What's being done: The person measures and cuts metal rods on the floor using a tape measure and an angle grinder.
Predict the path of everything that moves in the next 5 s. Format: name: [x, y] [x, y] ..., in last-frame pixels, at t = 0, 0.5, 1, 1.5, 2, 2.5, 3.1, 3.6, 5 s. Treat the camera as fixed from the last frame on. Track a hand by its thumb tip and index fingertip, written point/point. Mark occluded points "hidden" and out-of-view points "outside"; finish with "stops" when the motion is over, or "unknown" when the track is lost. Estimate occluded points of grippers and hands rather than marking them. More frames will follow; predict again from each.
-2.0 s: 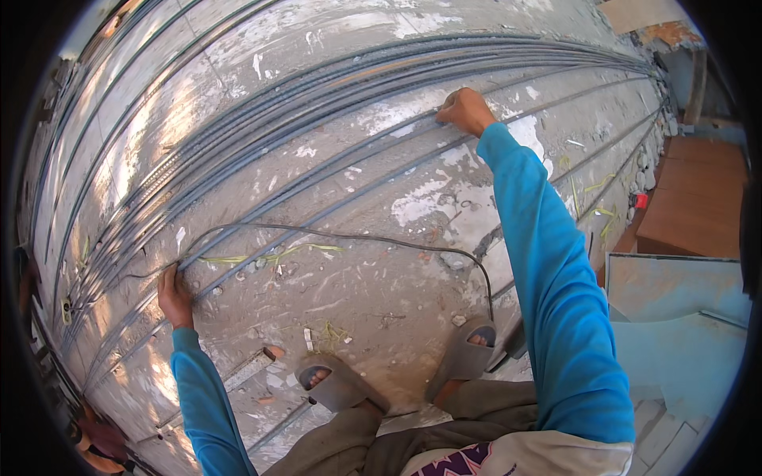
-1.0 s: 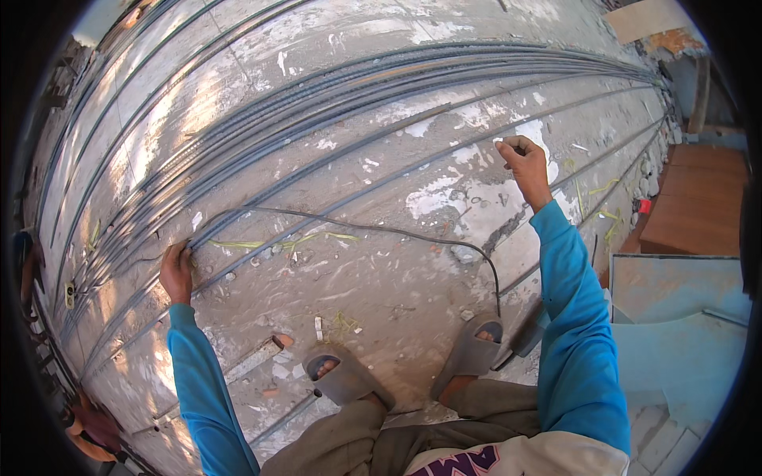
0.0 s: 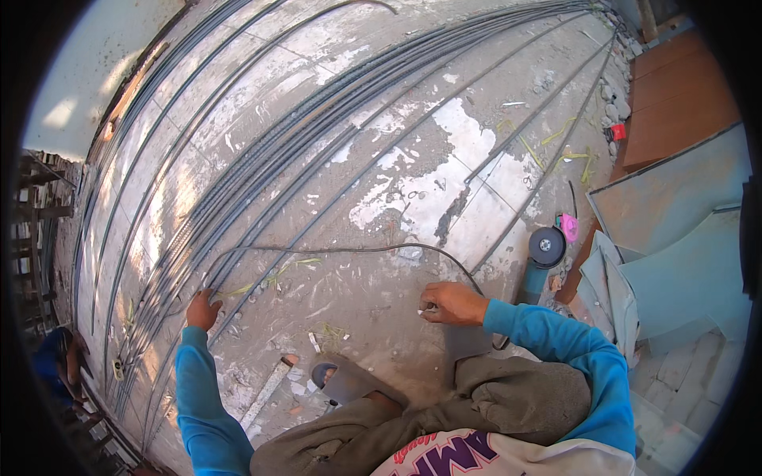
small concrete chunk: [410, 253] [410, 253] [411, 247] [411, 279] [451, 210] [460, 197] [445, 186] [437, 195] [437, 195]
long steel rebar rod: [327, 208] [327, 208] [330, 204] [346, 191] [365, 183] [380, 212] [378, 217] [383, 216] [373, 219]
shorter steel rebar rod: [538, 111] [538, 111] [538, 111] [538, 111] [538, 111] [538, 111] [538, 111] [538, 111] [544, 137]
left hand: [219, 302]/[210, 290] [292, 272]/[288, 255] [305, 244]/[296, 229] [314, 234]/[302, 230] [320, 238]/[310, 246] [336, 264]/[324, 274] [342, 262]/[329, 273] [344, 264]/[329, 277] [327, 273]/[313, 284]
right hand: [427, 318]/[432, 309] [417, 288]/[420, 277] [418, 261]/[416, 232] [418, 289]/[410, 269] [451, 214]/[451, 206] [458, 204]/[461, 194] [442, 197]/[449, 184] [530, 155]/[541, 157] [509, 165]/[517, 174]

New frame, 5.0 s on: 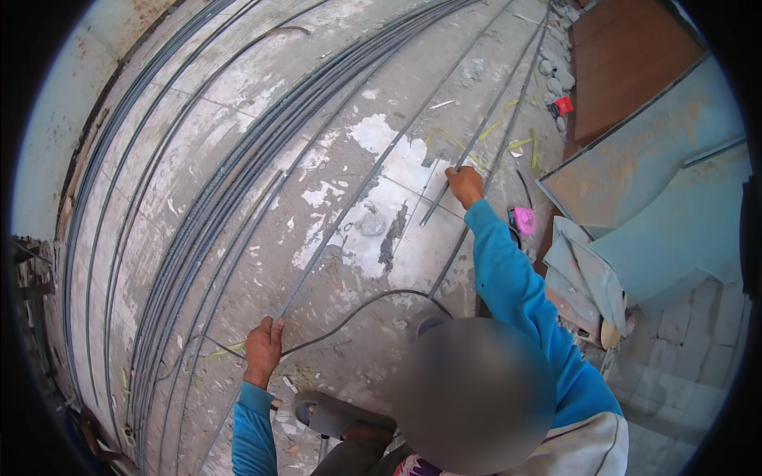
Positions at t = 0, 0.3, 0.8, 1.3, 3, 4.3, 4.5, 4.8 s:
teal angle grinder: [499, 258] [499, 258] [499, 258] [499, 258] [491, 167] [433, 251] [441, 262] [435, 267]
small concrete chunk: [371, 225] [371, 225] [378, 229] [369, 222] [354, 230] stops
long steel rebar rod: [313, 261] [300, 287] [306, 294] [308, 300] [297, 318] stops
shorter steel rebar rod: [479, 134] [466, 168] [474, 162] stops
left hand: [283, 320]/[274, 332] [269, 355]/[263, 365] [274, 357]/[269, 368] [280, 356]/[277, 361] [451, 371]/[439, 297] [460, 327]/[420, 289] [468, 336]/[437, 299] [466, 334]/[436, 297]
right hand: [449, 169]/[460, 177] [436, 210]/[446, 219] [371, 239]/[375, 220] [364, 238]/[367, 221] [502, 199]/[448, 181] [461, 246]/[416, 251] [471, 251]/[428, 256] [461, 256]/[423, 273]

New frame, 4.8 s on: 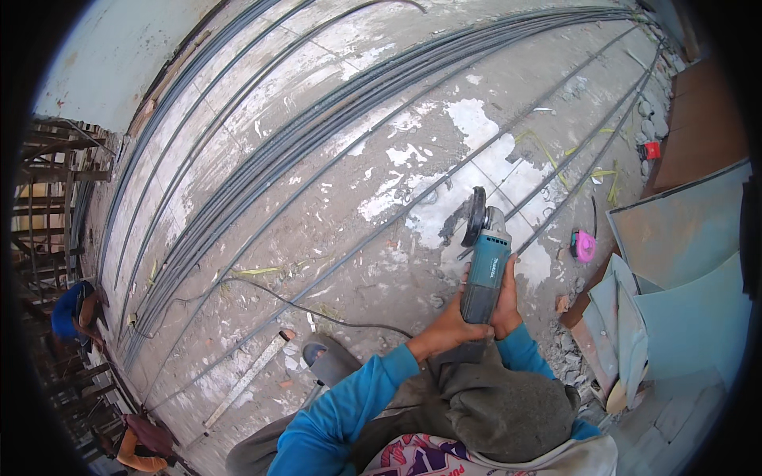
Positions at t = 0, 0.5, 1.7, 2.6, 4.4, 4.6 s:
teal angle grinder: [488, 257] [493, 256] [491, 181] stops
left hand: [493, 329]/[479, 286] [502, 330]/[487, 289] [344, 265]/[317, 249] [344, 267]/[321, 254] [343, 267]/[331, 271] unknown
right hand: [515, 254]/[475, 258] [525, 249]/[482, 257] [490, 208]/[509, 182] stops

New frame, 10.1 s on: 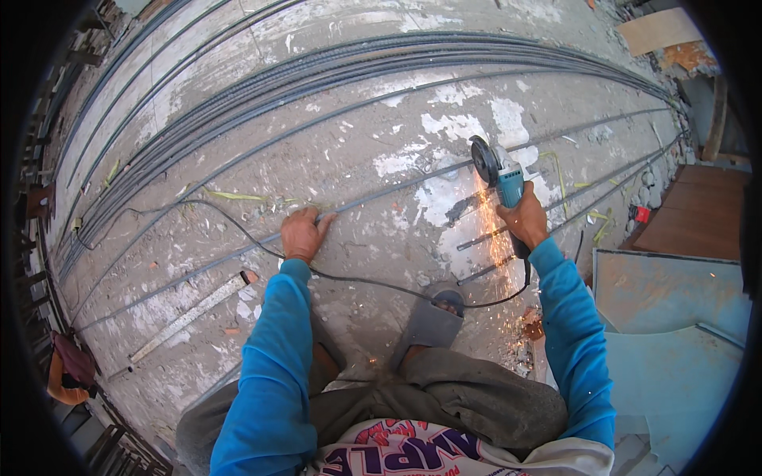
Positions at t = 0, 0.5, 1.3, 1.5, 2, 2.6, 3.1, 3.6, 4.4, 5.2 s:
teal angle grinder: [508, 184] [509, 182] [508, 179] [508, 182] [504, 177] [508, 182] [507, 177] [510, 180] [515, 184] [539, 200]
long steel rebar rod: [355, 203] [355, 203] [354, 204] [354, 203] [351, 204] [355, 204] [356, 202] [355, 201] [357, 205] [352, 239]
left hand: [334, 215]/[317, 218] [335, 215]/[318, 218] [334, 215]/[317, 218] [334, 215]/[317, 218] [334, 216]/[317, 218] [338, 215]/[322, 214] [336, 214]/[321, 214] [336, 214]/[320, 214] [338, 216]/[321, 217] [322, 197]/[309, 186]

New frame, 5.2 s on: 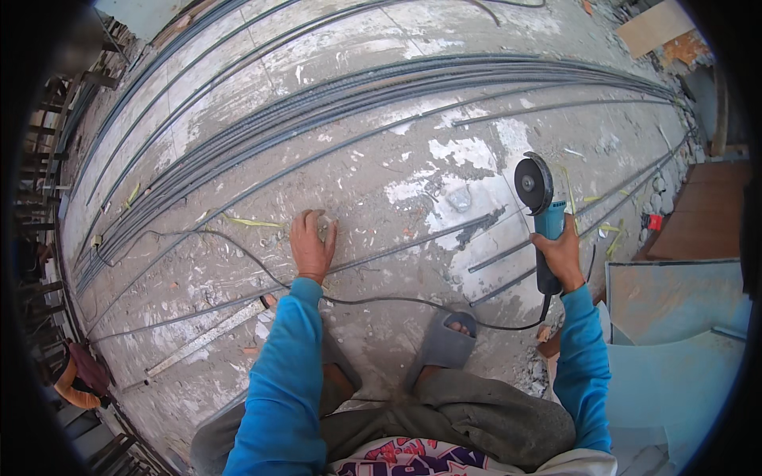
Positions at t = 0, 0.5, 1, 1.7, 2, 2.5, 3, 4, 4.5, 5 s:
teal angle grinder: [547, 218] [528, 211] [478, 148] [462, 136] stops
long steel rebar rod: [306, 162] [329, 155] [334, 157] stops
left hand: [337, 225]/[324, 214] [315, 179]/[300, 161] [321, 180]/[300, 174] [324, 179]/[304, 174] stops
right hand: [537, 235]/[556, 219] [520, 228]/[540, 212] [477, 173]/[498, 155] [459, 158]/[483, 141] stops

